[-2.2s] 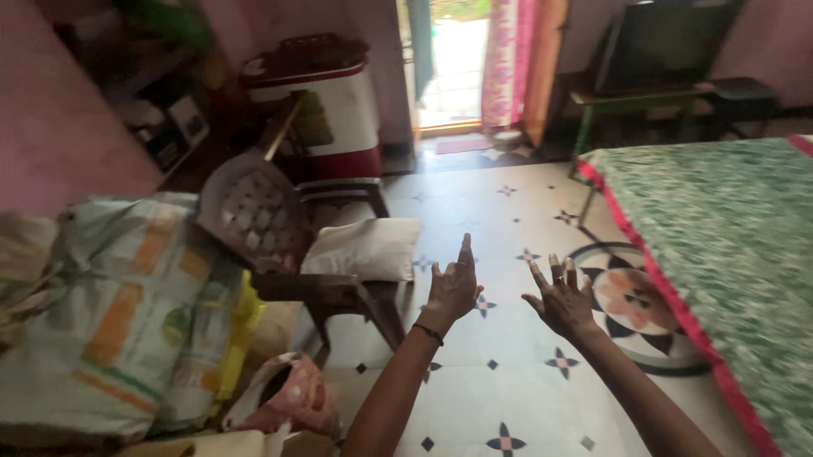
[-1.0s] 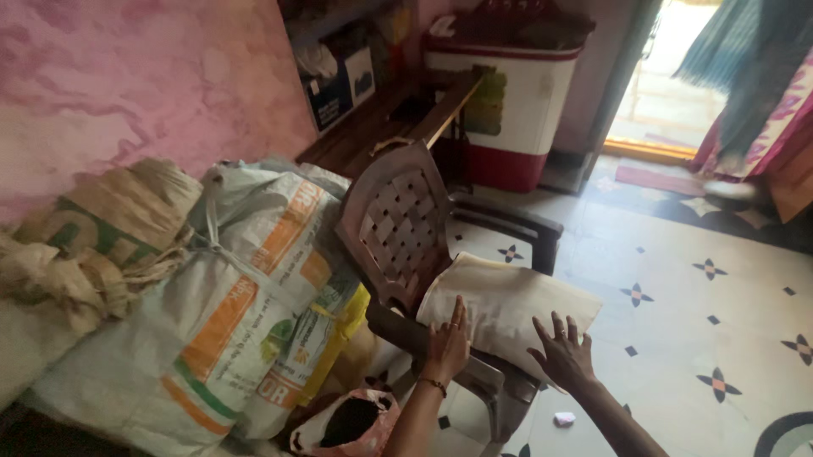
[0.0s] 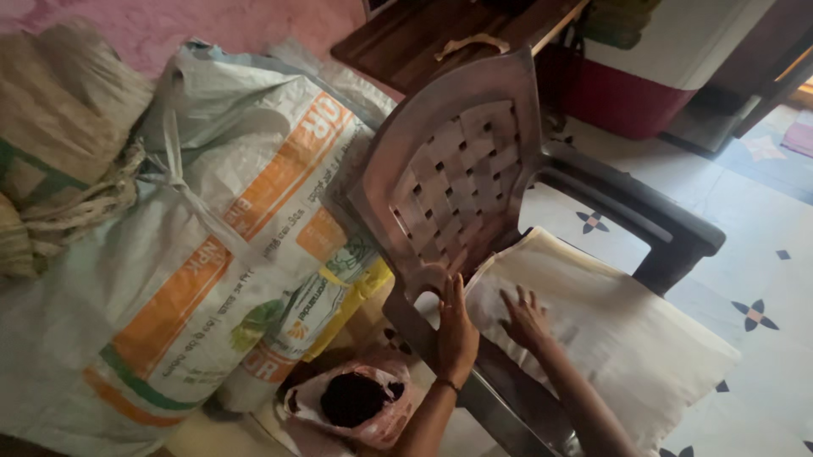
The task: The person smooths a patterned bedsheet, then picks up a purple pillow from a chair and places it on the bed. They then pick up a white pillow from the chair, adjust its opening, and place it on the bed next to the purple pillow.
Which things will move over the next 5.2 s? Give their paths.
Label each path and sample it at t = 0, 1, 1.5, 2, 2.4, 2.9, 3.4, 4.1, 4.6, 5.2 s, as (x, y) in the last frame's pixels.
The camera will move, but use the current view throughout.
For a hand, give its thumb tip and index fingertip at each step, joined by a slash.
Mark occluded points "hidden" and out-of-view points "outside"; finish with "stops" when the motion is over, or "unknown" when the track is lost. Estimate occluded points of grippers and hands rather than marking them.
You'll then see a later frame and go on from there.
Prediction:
white pillow: (600, 336) (591, 332) (659, 390) outside outside outside outside hidden hidden hidden
left hand: (464, 318)/(457, 277) (459, 315)/(456, 274) (475, 322)/(482, 293) (696, 430)/(697, 385) outside unknown
right hand: (499, 323)/(501, 289) (469, 308)/(479, 303) (628, 345)/(622, 342) outside outside unknown

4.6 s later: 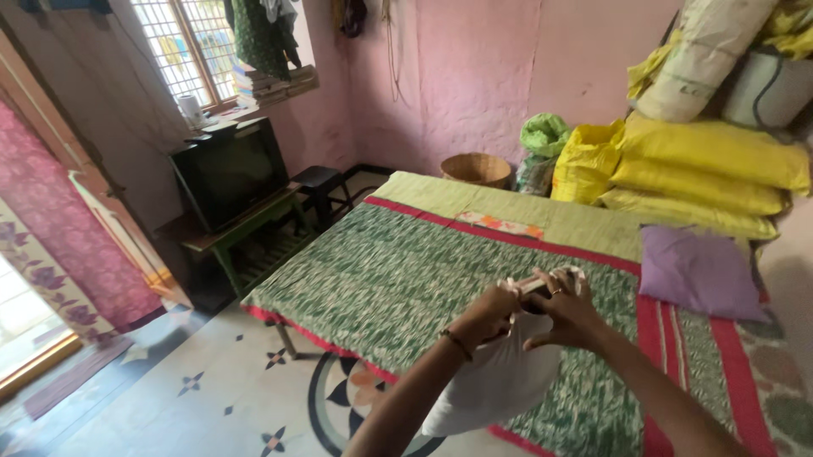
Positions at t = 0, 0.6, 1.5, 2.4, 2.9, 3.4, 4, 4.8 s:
white pillow: (498, 368) (565, 351) (553, 360) (559, 363) (568, 371) (568, 382) (604, 333) (617, 350)
left hand: (505, 320)/(509, 312) (568, 301)/(566, 303) (515, 310)/(521, 312) (569, 374)/(563, 339) (564, 375)/(552, 349) (565, 386)/(555, 356) (580, 323)/(569, 296) (608, 330)/(599, 308)
right hand: (527, 350)/(521, 296) (577, 307)/(569, 298) (581, 333)/(584, 325) (587, 346)/(589, 347) (601, 382)/(613, 351) (624, 405)/(621, 371) (653, 322)/(640, 303) (683, 342)/(671, 328)

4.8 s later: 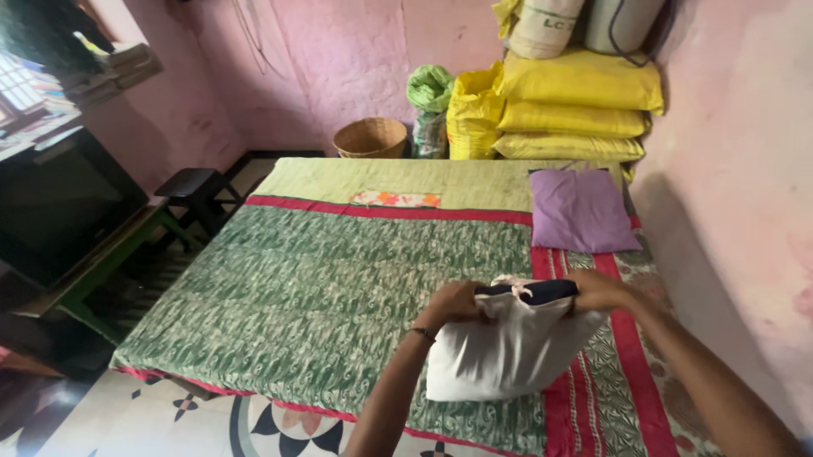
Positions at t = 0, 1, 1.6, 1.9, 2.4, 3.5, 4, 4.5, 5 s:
white pillow: (508, 340) (646, 389) (624, 381) (625, 381) (622, 383) (620, 381) (632, 383) (625, 375) (625, 375)
left hand: (494, 326)/(485, 299) (635, 343)/(639, 320) (588, 339)/(584, 333) (581, 336)/(574, 332) (607, 348)/(605, 335) (595, 330)/(603, 337) (618, 340)/(623, 332) (620, 336)/(617, 324) (617, 328)/(622, 327)
right hand: (567, 317)/(555, 303) (628, 348)/(629, 311) (622, 334)/(617, 316) (627, 322)/(628, 321) (613, 320)/(607, 320) (640, 327)/(647, 324) (624, 327)/(624, 316) (622, 302)/(620, 307) (625, 310)/(627, 312)

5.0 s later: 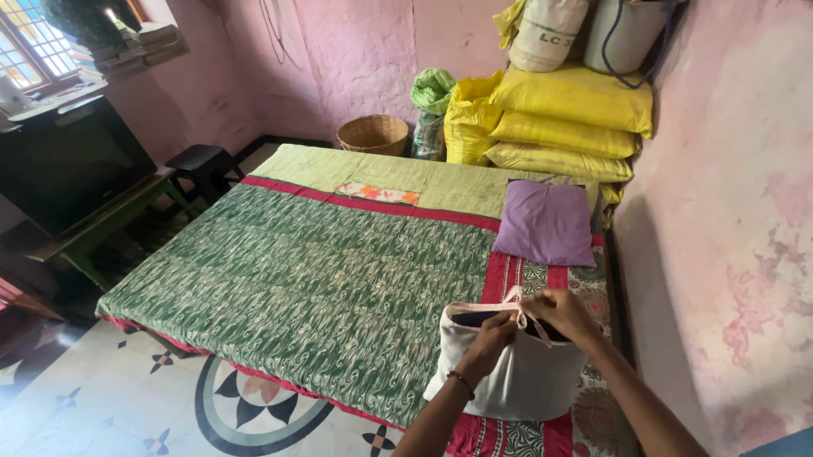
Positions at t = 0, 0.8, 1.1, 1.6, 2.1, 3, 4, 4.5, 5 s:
white pillow: (516, 364) (519, 367) (522, 371) (512, 367) (511, 367) (505, 347) (512, 354) stops
left hand: (516, 321)/(522, 321) (521, 326)/(530, 328) (526, 322)/(532, 332) (515, 306)/(517, 298) (498, 292)/(501, 284) (506, 254)/(512, 259) (510, 279)/(501, 274) (507, 291)/(518, 289) (521, 285)/(521, 298)
right hand: (525, 305)/(530, 308) (568, 281)/(568, 286) (589, 246)/(591, 256) (517, 326)/(517, 332) (532, 362)/(526, 362) (553, 299)/(542, 298) (508, 265)/(503, 274) (529, 273)/(527, 282) (547, 282)/(543, 293)

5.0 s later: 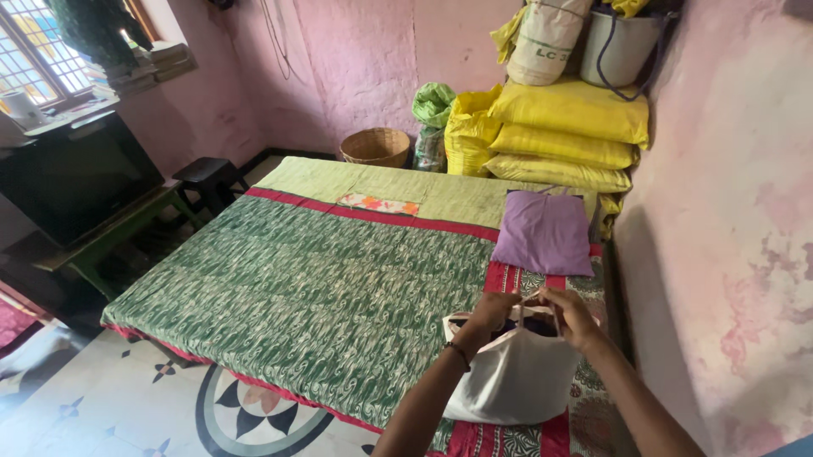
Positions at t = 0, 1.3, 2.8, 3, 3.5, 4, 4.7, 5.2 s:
left hand: (518, 294)/(519, 307) (497, 312)/(492, 314) (512, 301)/(513, 308) (520, 307)/(522, 308) (506, 275)/(520, 299) (530, 325)/(528, 317) (526, 316)/(524, 312) (526, 309)/(533, 316)
right hand: (543, 291)/(540, 302) (569, 294)/(565, 302) (536, 338)/(532, 332) (539, 340)/(535, 332) (538, 304)/(534, 298) (545, 297)/(534, 294) (556, 290)/(551, 294) (533, 316)/(540, 307)

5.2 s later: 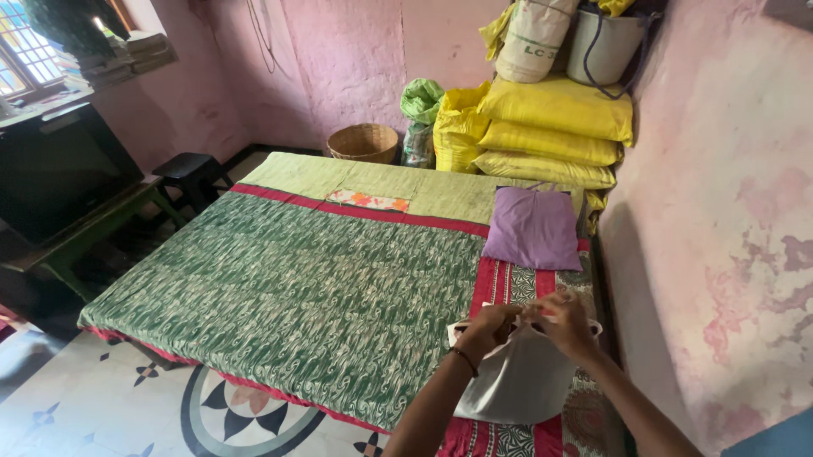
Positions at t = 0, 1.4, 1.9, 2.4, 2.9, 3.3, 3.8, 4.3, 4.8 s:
white pillow: (518, 372) (507, 368) (539, 284) (531, 273) (539, 315) (547, 277) (524, 335) stops
left hand: (517, 306)/(525, 312) (462, 363)/(433, 308) (487, 349)/(470, 322) (547, 275)/(515, 265) (548, 284)/(539, 259) (530, 286)/(530, 282) (472, 397)/(464, 379) (498, 386)/(467, 363) (481, 360)/(455, 365)
right hand: (525, 313)/(532, 303) (504, 344)/(507, 332) (588, 261)/(583, 234) (572, 268)/(584, 216) (565, 278)/(557, 253) (564, 303)/(555, 281) (554, 369)/(552, 357) (561, 328)/(558, 303) (547, 306)/(558, 303)

